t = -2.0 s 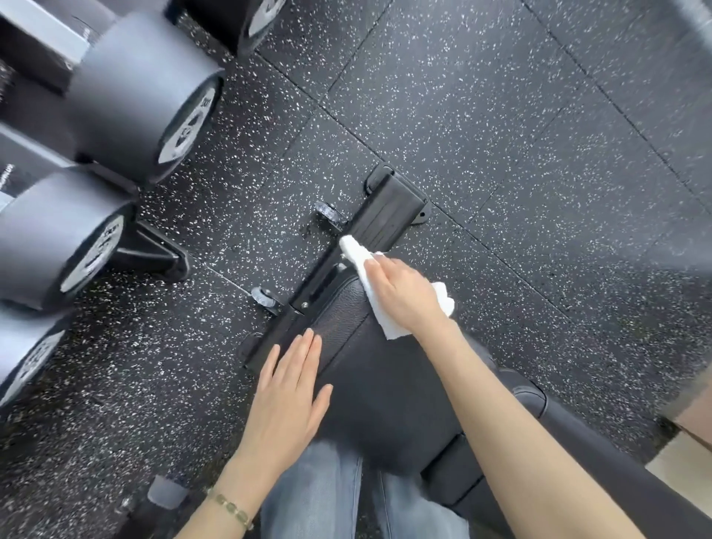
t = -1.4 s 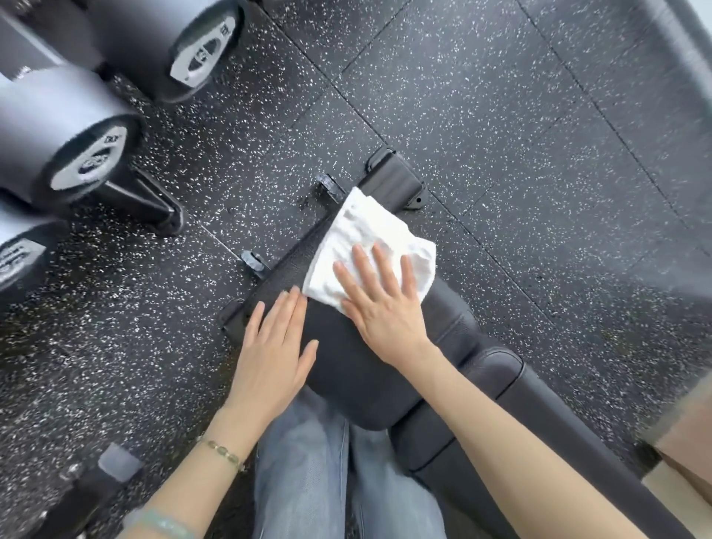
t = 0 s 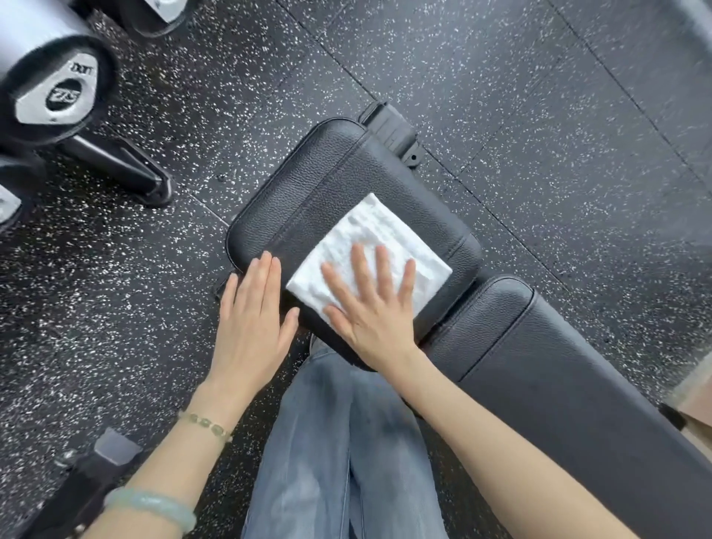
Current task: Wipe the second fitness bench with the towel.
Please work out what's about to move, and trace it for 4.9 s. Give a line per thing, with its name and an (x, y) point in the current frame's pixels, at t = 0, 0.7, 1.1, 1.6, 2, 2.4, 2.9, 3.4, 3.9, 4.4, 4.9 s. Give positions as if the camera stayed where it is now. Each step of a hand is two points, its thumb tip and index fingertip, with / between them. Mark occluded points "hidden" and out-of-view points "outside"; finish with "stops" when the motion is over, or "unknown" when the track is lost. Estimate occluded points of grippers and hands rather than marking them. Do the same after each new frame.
white towel: (369, 267) (408, 281) (432, 237) (501, 360) (558, 385) (632, 428) (565, 454) outside (541, 430) (606, 423) (515, 419)
left hand: (293, 305)/(270, 259) (323, 329)/(312, 281) (345, 323)/(336, 274) (420, 354)/(420, 304) (467, 392)/(475, 348) (515, 435)/(518, 390) (508, 463)/(509, 416) (528, 480)/(529, 430) (484, 438)/(494, 397) (430, 432)/(436, 387) (407, 442)/(409, 394)
right hand: (326, 297)/(331, 257) (376, 305)/(381, 268) (406, 240)/(419, 210) (484, 381)/(499, 351) (522, 395)/(541, 369) (610, 431)/(627, 406) (533, 463)/(557, 439) (692, 536)/outside (513, 453)/(523, 419) (574, 400)/(610, 382) (482, 441)/(491, 414)

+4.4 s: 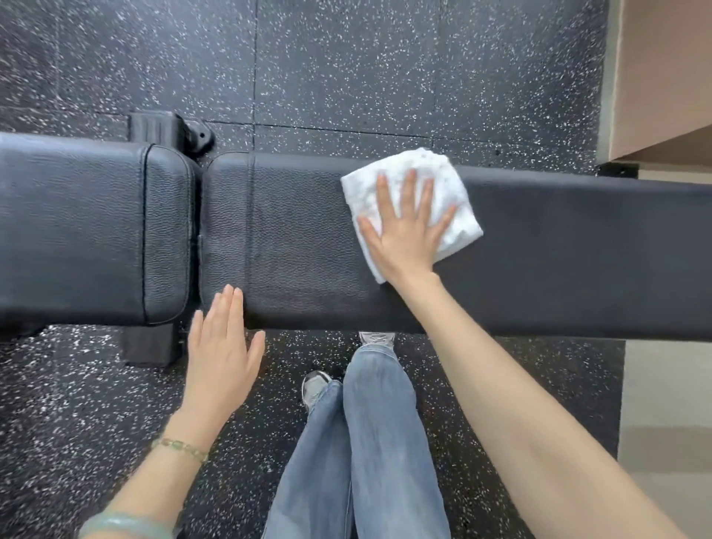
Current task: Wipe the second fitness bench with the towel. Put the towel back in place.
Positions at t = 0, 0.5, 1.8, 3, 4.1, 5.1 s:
white towel: (411, 211) (341, 269) hidden hidden hidden hidden
left hand: (258, 333)/(234, 292) (227, 353)/(189, 313) unknown
right hand: (364, 213)/(387, 174) (330, 309)/(315, 280) unknown

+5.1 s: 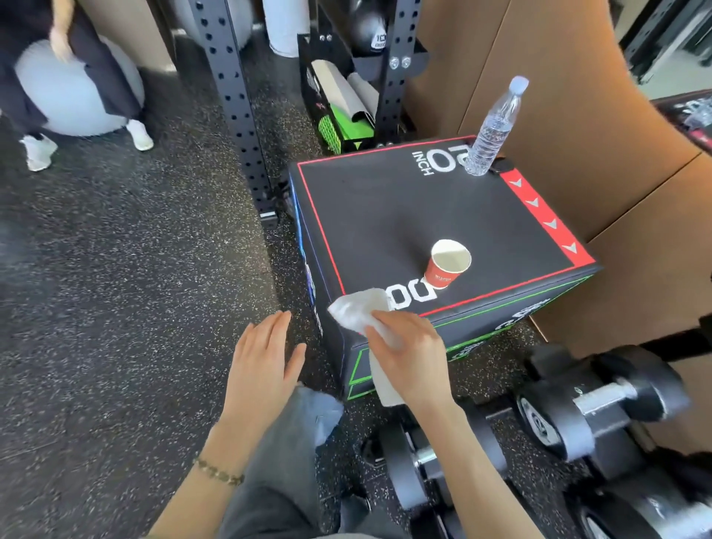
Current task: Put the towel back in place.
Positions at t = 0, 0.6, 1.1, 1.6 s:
white towel: (372, 328) (283, 191) (331, 198) (345, 229)
left hand: (300, 344)/(284, 319) (228, 184)/(229, 169) (278, 174)/(288, 167) (321, 169)/(327, 173)
right hand: (375, 327)/(373, 318) (290, 201)/(285, 200) (327, 206)/(328, 198) (330, 226)/(331, 228)

